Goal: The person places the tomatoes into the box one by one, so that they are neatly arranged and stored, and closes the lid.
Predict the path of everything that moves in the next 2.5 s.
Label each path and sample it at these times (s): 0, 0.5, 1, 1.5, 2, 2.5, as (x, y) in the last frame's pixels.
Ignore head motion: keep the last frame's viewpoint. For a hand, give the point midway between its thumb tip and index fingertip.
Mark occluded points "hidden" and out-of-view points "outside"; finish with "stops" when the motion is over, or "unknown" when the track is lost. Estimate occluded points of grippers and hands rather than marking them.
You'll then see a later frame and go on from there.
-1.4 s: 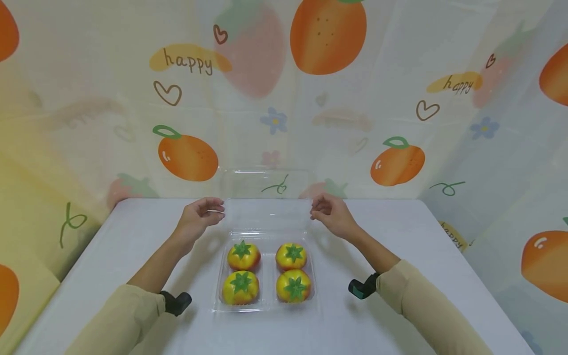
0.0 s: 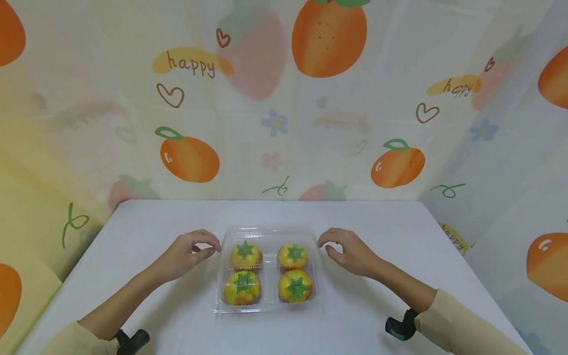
left hand: (214, 251) (215, 271) (217, 279) stops
right hand: (316, 247) (313, 268) (311, 274) stops

